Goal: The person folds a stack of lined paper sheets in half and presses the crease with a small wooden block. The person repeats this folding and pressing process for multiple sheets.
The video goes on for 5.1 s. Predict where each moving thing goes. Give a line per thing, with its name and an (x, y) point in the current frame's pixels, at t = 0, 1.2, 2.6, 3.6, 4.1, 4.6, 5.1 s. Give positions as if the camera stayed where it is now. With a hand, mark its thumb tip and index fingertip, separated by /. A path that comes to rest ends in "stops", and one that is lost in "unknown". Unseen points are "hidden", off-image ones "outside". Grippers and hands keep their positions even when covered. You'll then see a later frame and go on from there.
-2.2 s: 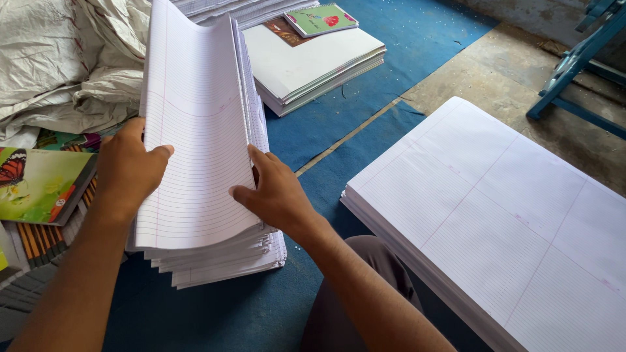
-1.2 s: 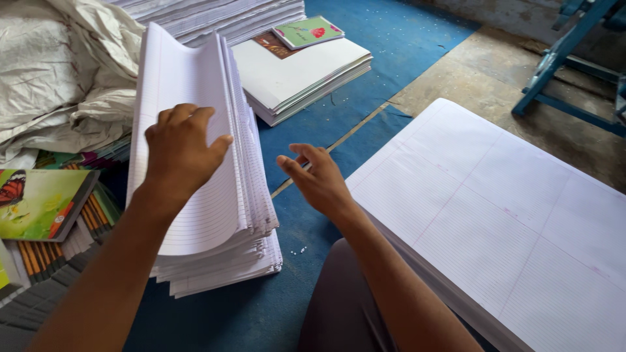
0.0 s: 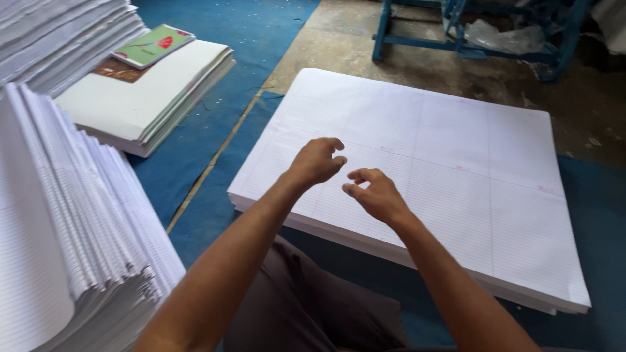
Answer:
left hand: (344, 161)/(338, 148) (490, 226)/(489, 213) (574, 297)/(547, 258) (570, 251)/(560, 254) (578, 242)/(556, 251) (553, 227)/(545, 225) (537, 205)/(527, 204)
right hand: (344, 188)/(351, 179) (565, 246)/(582, 242) (587, 233)/(586, 246) (598, 227)/(585, 247) (581, 243)/(576, 256) (589, 275)/(585, 283) (571, 261)/(579, 282)

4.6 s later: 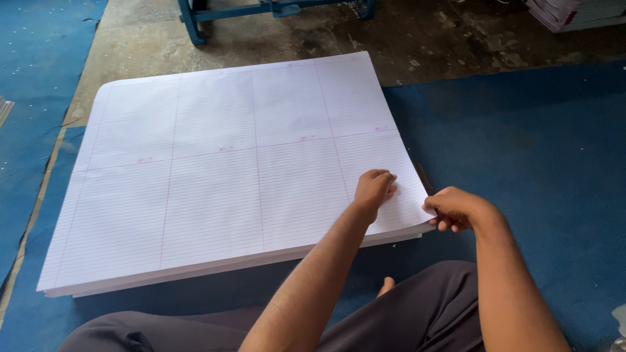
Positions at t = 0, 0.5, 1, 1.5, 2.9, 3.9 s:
left hand: (393, 176)/(390, 174) (375, 160)/(373, 159) (353, 144)/(354, 150) (344, 136)/(349, 141) (373, 131)/(364, 136) (372, 140)/(369, 133)
right hand: (429, 209)/(428, 215) (409, 204)/(420, 220) (383, 221)/(397, 226) (397, 227)/(416, 231) (403, 227)/(428, 231) (404, 226)/(428, 231)

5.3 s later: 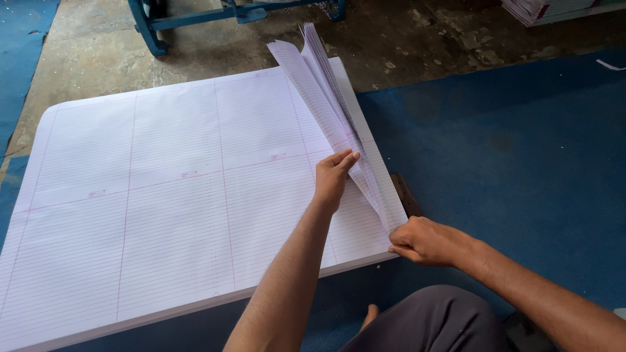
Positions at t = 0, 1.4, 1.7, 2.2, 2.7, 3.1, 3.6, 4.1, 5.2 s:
left hand: (357, 153)/(355, 151) (353, 159)/(358, 156) (358, 155)/(360, 157) (356, 157)/(358, 158) (356, 156)/(358, 162) (354, 156)/(357, 161) (355, 155)/(353, 153) (350, 153)/(335, 141) (366, 254)/(384, 266)
right hand: (389, 250)/(412, 256) (389, 251)/(412, 257) (389, 250)/(412, 256) (388, 251)/(413, 256) (392, 249)/(418, 250) (377, 169)/(391, 185) (375, 151)/(368, 163) (382, 163)/(376, 170) (396, 168)/(395, 169)

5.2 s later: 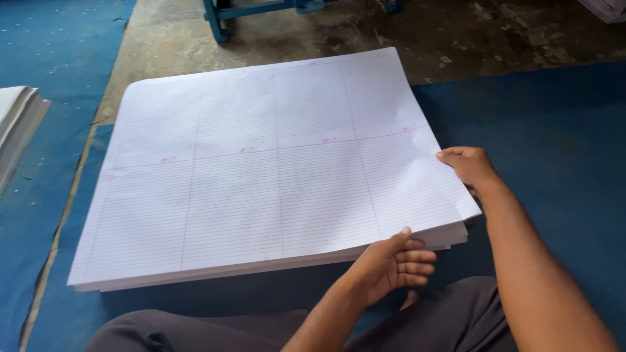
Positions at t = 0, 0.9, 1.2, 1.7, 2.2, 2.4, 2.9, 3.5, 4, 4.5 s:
sheaf of large lined paper sheets: (278, 149) (275, 151) (276, 149) (276, 150) (274, 147) (274, 147) (273, 147) (284, 148) (311, 148) (318, 148)
left hand: (406, 228)/(422, 244) (220, 252)/(231, 251) (159, 248)/(170, 243) (55, 258)/(72, 252) (73, 227)/(75, 242) (78, 216)/(77, 224) (79, 212)/(79, 218) (92, 215)/(92, 217) (122, 215)/(124, 219) (132, 217)/(132, 221)
right hand: (438, 155)/(436, 156) (438, 159)/(436, 161) (437, 160)/(435, 164) (435, 162)/(434, 166) (433, 154)/(433, 159) (435, 150)/(434, 154) (432, 152)/(434, 156) (448, 149)/(455, 152) (483, 145)/(487, 149) (478, 146)/(484, 150)

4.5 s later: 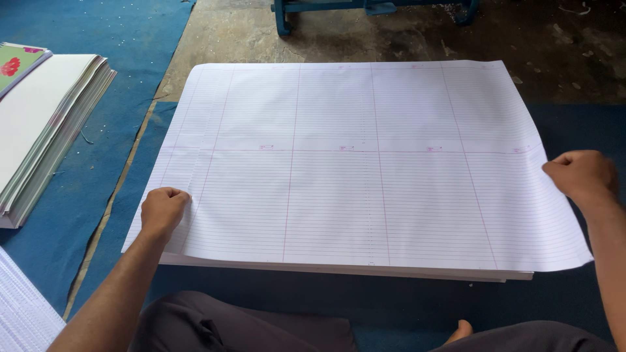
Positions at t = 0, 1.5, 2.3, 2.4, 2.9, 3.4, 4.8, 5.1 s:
sheaf of large lined paper sheets: (378, 152) (340, 151) (321, 154) (317, 151) (301, 152) (283, 153) stops
left hand: (188, 197)/(187, 200) (231, 178)/(227, 169) (292, 156)/(291, 160) (285, 155)/(283, 159) (233, 157)/(229, 159) (202, 159)/(197, 161) (197, 163)/(179, 155) (199, 163)/(201, 156)
right hand: (550, 171)/(556, 176) (345, 166)/(353, 174) (290, 164)/(302, 174) (298, 162)/(309, 168) (362, 147)/(375, 128) (341, 156)/(362, 135) stops

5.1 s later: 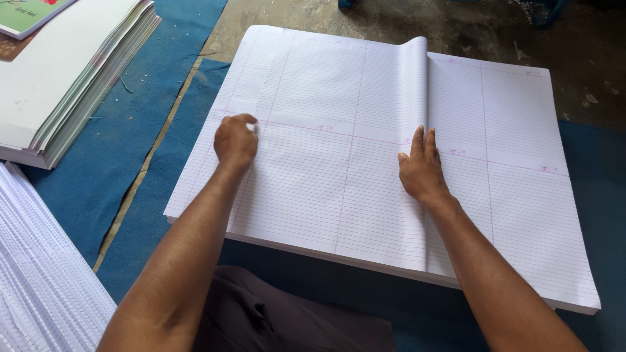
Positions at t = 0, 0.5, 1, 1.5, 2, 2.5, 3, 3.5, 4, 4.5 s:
small wooden block: hidden hidden hidden hidden hidden (572, 256) (594, 224) (525, 180) (424, 190) (415, 203)
left hand: (252, 133)/(254, 126) (309, 146)/(297, 121) (352, 166)/(326, 143) (332, 162)/(359, 135) (354, 171)/(356, 138) stops
right hand: (401, 153)/(424, 129) (405, 156)/(416, 135) (430, 154)/(440, 140) (523, 184)/(526, 177) (592, 222)/(586, 209) (567, 253)/(579, 247) (589, 231)/(596, 232) (532, 194)/(533, 170) (439, 204)/(426, 177) (428, 218)/(415, 193)

